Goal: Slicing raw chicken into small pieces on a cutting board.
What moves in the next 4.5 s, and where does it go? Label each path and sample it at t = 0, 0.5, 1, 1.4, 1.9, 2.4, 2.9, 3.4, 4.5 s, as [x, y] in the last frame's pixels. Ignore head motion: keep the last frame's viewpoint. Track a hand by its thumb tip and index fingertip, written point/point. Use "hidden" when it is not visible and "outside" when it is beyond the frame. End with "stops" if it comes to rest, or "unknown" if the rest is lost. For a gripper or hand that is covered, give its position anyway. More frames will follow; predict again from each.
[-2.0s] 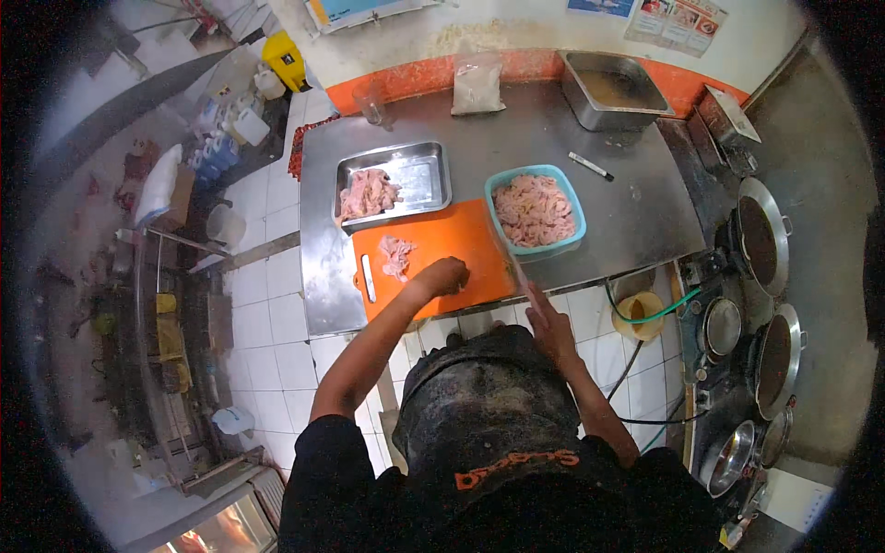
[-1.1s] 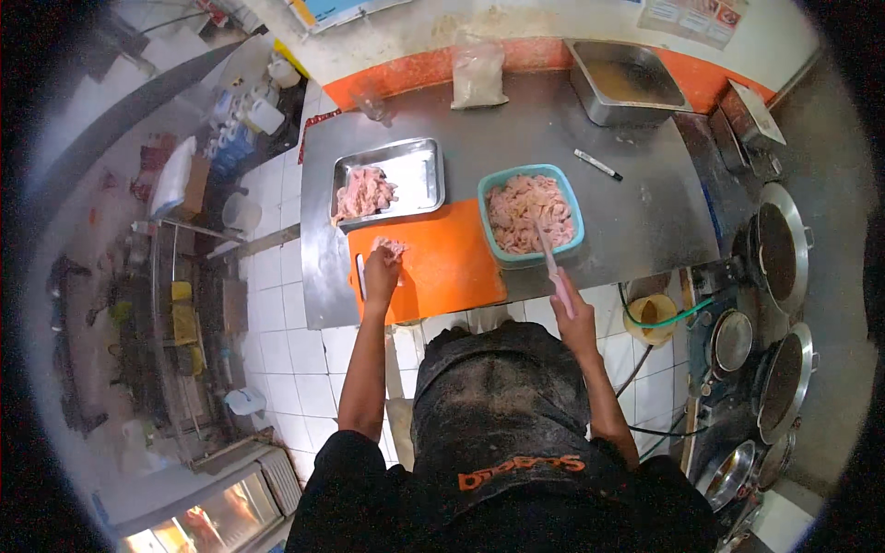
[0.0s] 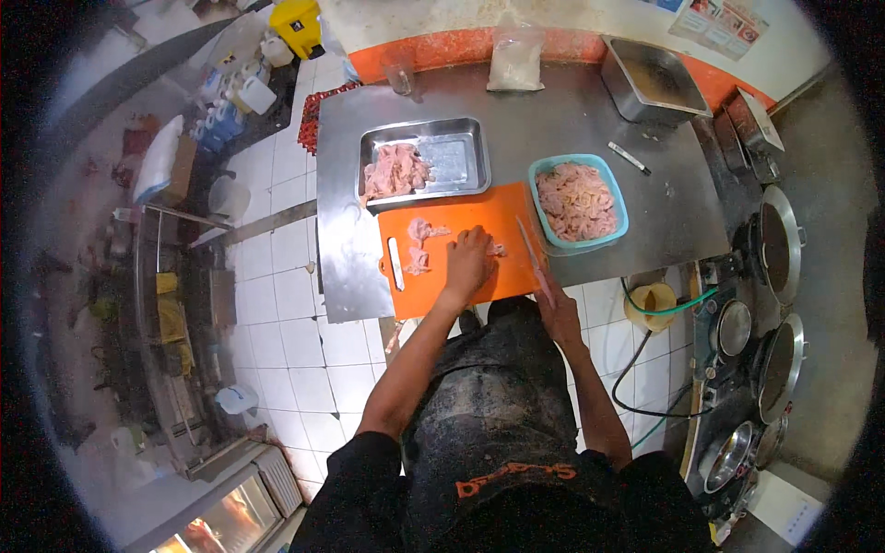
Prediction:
pink-handled knife: [534, 259] [527, 252] [539, 248] [510, 277] [521, 284] [514, 285] [516, 290] [521, 289] [488, 276]
left hand: [491, 247]/[486, 237] [478, 255]/[468, 258] [485, 250]/[479, 260] [483, 272]/[483, 259] [465, 280]/[460, 278] [490, 267]/[488, 262] [489, 268]/[490, 263] [475, 281]/[472, 268] [479, 277]/[480, 270]
right hand: [537, 291]/[542, 268] [533, 286]/[536, 259] [538, 278]/[546, 254] [515, 306]/[518, 278] [524, 304]/[524, 277] [527, 309]/[525, 284] [524, 312]/[527, 286] [533, 321]/[533, 294] [499, 299]/[501, 273]

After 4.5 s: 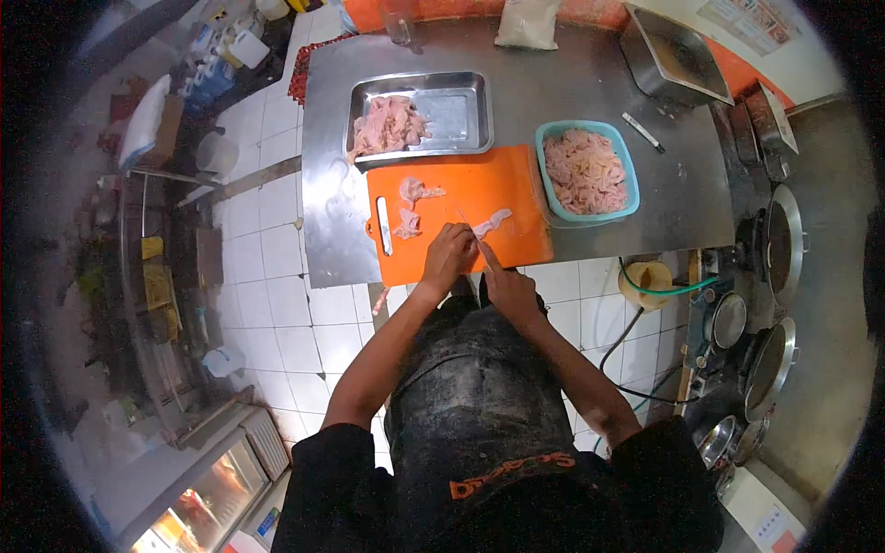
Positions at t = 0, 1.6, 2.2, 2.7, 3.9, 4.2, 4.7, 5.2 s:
pink-handled knife: [481, 245] [560, 270] [553, 245] [528, 243] [510, 256] [510, 263] stops
raw chicken strip: [487, 225] [555, 195] hidden hidden hidden hidden hidden hidden
raw chicken strip: [408, 223] [408, 223] [409, 223] [487, 228] [493, 230] [472, 232] [471, 234] [464, 235]
left hand: [472, 246]/[473, 238] [550, 195]/[555, 186] [415, 230]/[408, 227] [470, 232]/[461, 231] [489, 241]/[489, 225] [488, 239]/[489, 231] [492, 239]/[490, 231] [485, 243]/[483, 234]
right hand: [492, 270]/[496, 242] [563, 306]/[573, 283] [556, 286]/[563, 262] [533, 276]/[539, 251] [517, 282]/[521, 257] [515, 288]/[520, 262] [512, 292]/[517, 264] [517, 304]/[520, 278]

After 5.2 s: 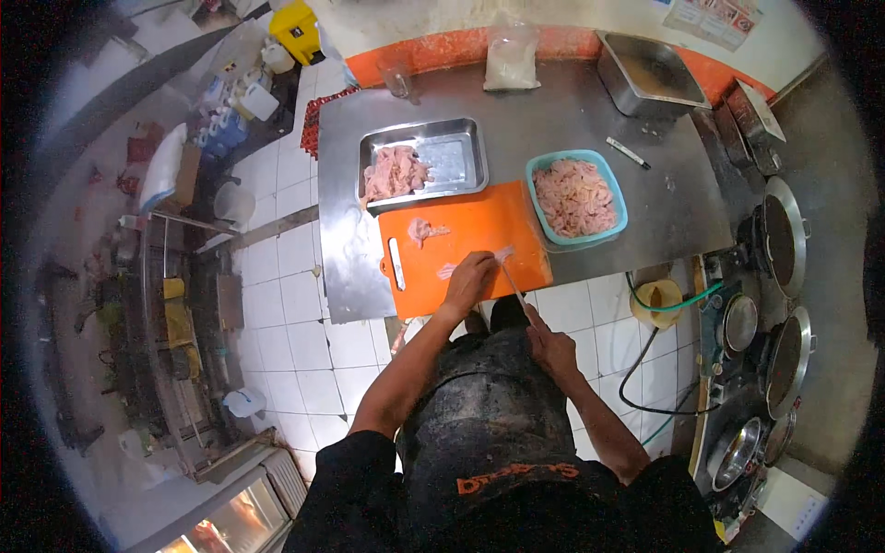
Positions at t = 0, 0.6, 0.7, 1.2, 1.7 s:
pink-handled knife: [519, 294] [497, 288] [493, 281] [497, 282] [512, 310]
raw chicken strip: [476, 263] [498, 253] stops
left hand: [496, 270]/[494, 262] [486, 257]/[482, 247] [485, 258]/[482, 247] [488, 268]/[487, 260] [480, 272]/[479, 265]
right hand: [530, 327]/[532, 302] [509, 318]/[514, 292] [501, 312]/[507, 286] [503, 308]/[508, 281] [525, 344]/[526, 314]

